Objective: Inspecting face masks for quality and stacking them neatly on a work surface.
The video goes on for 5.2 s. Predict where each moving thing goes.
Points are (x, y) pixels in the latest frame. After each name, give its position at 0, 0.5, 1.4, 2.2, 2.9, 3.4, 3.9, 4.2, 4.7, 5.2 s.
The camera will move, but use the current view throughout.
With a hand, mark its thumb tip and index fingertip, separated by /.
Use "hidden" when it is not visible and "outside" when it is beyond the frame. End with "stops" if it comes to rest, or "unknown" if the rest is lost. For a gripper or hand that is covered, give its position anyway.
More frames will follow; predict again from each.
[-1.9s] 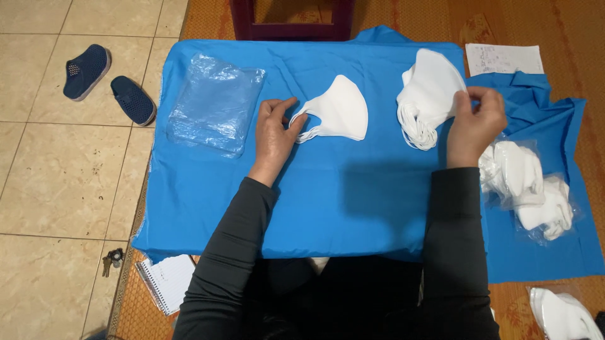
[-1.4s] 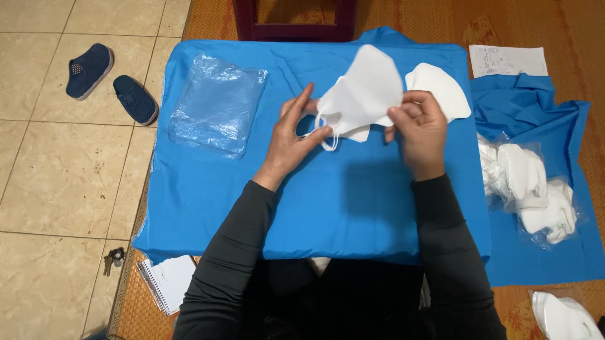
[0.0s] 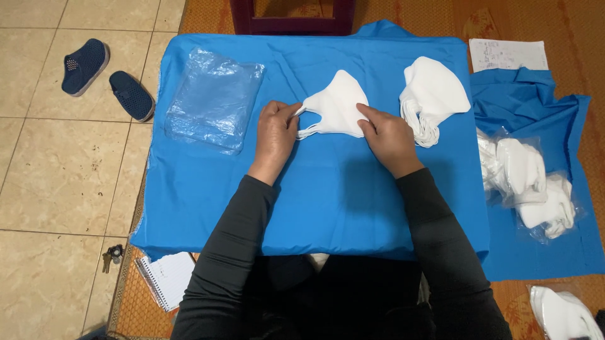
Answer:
white face mask: (438, 89) (438, 89) (435, 85) (435, 85) (355, 91) (341, 98) (339, 103) stops
left hand: (295, 118)/(300, 105) (301, 114)/(295, 98) (301, 110)/(298, 96) (302, 111)/(298, 97) (317, 122)/(297, 78) (297, 108)/(294, 86) (303, 117)/(299, 100) (296, 117)/(299, 103) (305, 114)/(297, 98) (304, 112)/(297, 96)
right hand: (362, 121)/(358, 106) (407, 96)/(408, 80) (441, 103)/(468, 79) (451, 100)/(466, 88) (376, 108)/(383, 85) (368, 113)/(370, 88) (362, 115)/(356, 102) (363, 118)/(356, 108) (429, 94)/(429, 78) (444, 102)/(468, 84)

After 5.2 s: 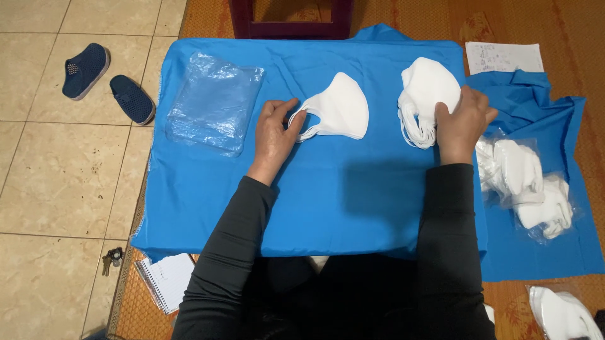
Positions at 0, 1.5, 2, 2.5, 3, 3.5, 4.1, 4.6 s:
white face mask: (432, 89) (379, 87) (346, 98) (340, 105) stops
left hand: (303, 114)/(296, 98) (322, 126)/(304, 81) (296, 112)/(297, 93) (299, 115)/(300, 101) (295, 119)/(301, 104) (303, 118)/(296, 99) (302, 113)/(296, 98) (301, 113)/(297, 96)
right hand: (442, 104)/(466, 86) (405, 100)/(414, 91) (374, 109)/(378, 89) (365, 113)/(362, 99) (365, 115)/(359, 107) (439, 96)/(450, 76) (433, 105)/(472, 80) (446, 105)/(466, 80)

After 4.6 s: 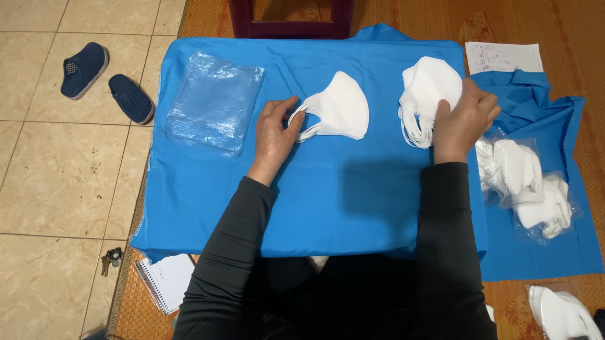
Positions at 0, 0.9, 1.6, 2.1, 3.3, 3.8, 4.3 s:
white face mask: (435, 87) (366, 89) (344, 100) (341, 105) stops
left hand: (301, 113)/(297, 96) (316, 122)/(301, 78) (296, 110)/(297, 93) (303, 117)/(300, 100) (300, 111)/(294, 97) stops
right hand: (446, 105)/(467, 80) (392, 101)/(400, 84) (369, 110)/(374, 84) (364, 112)/(360, 97) (442, 103)/(470, 83) (441, 105)/(466, 84) (468, 89)/(468, 88)

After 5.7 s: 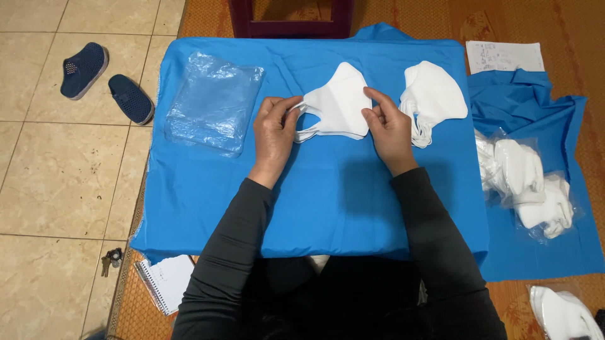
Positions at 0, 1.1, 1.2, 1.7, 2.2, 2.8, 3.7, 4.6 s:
white face mask: (436, 93) (436, 93) (436, 93) (436, 93) (434, 89) (435, 91) (439, 83) (356, 91)
left hand: (294, 109)/(299, 97) (299, 118)/(300, 104) (302, 120)/(298, 103) (290, 100)/(297, 96) (291, 98)/(297, 95) (293, 100)/(296, 97) (295, 105)/(297, 97) (316, 116)/(309, 88)
right hand: (366, 110)/(367, 89) (363, 113)/(356, 104) (367, 107)/(362, 96) (447, 101)/(479, 77) (442, 104)/(461, 88) (463, 102)/(465, 92) (472, 90)/(475, 86) (387, 101)/(398, 71)

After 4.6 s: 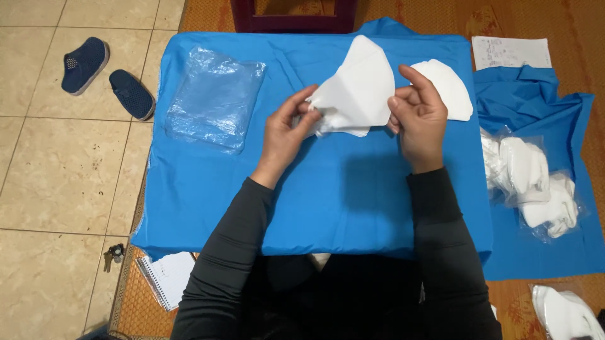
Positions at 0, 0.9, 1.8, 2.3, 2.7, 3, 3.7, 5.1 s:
white face mask: (359, 88) (344, 97) (342, 103) (342, 106) (341, 106) (341, 107) (345, 107) hidden
white face mask: (446, 87) (446, 87) (446, 87) (446, 87) (446, 87) (446, 87) (444, 85) (357, 94)
left hand: (319, 113)/(311, 85) (301, 110)/(299, 93) (300, 121)/(304, 107) (301, 122)/(304, 100) (302, 125)/(312, 102) (304, 125)/(312, 102) (312, 112)/(303, 93) (321, 114)/(314, 83)
right hand: (391, 98)/(403, 68) (373, 107)/(365, 87) (368, 110)/(361, 104) (366, 113)/(362, 108) (364, 114)/(363, 109) (369, 110)/(367, 101) (445, 103)/(477, 84) (388, 97)/(393, 81)

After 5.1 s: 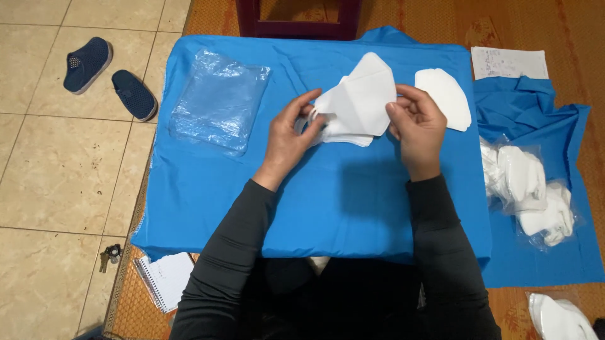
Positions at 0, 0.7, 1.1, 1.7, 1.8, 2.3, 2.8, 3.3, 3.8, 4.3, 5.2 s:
white face mask: (362, 98) (349, 106) (347, 110) (347, 111) (348, 113) (348, 113) (348, 113) (348, 113) (348, 113) hidden hidden
white face mask: (445, 95) (445, 95) (445, 95) (445, 95) (445, 95) (445, 95) (443, 95) (445, 94) (396, 90) (356, 100) (347, 110)
left hand: (324, 118)/(318, 87) (301, 122)/(303, 107) (308, 125)/(308, 102) (304, 124)/(306, 105) (307, 123)/(306, 102) (312, 115)/(304, 96) (311, 114)/(303, 96) (310, 114)/(304, 96) (322, 122)/(315, 85) (304, 110)/(302, 90) (304, 123)/(311, 107)
right hand: (391, 103)/(396, 87) (372, 107)/(365, 96) (370, 112)/(359, 104) (374, 112)/(364, 102) (380, 109)/(376, 93) (447, 108)/(475, 95) (445, 110)/(472, 97) (465, 99)/(469, 100) (416, 102)/(423, 93) (379, 110)/(387, 84) (368, 117)/(362, 109)

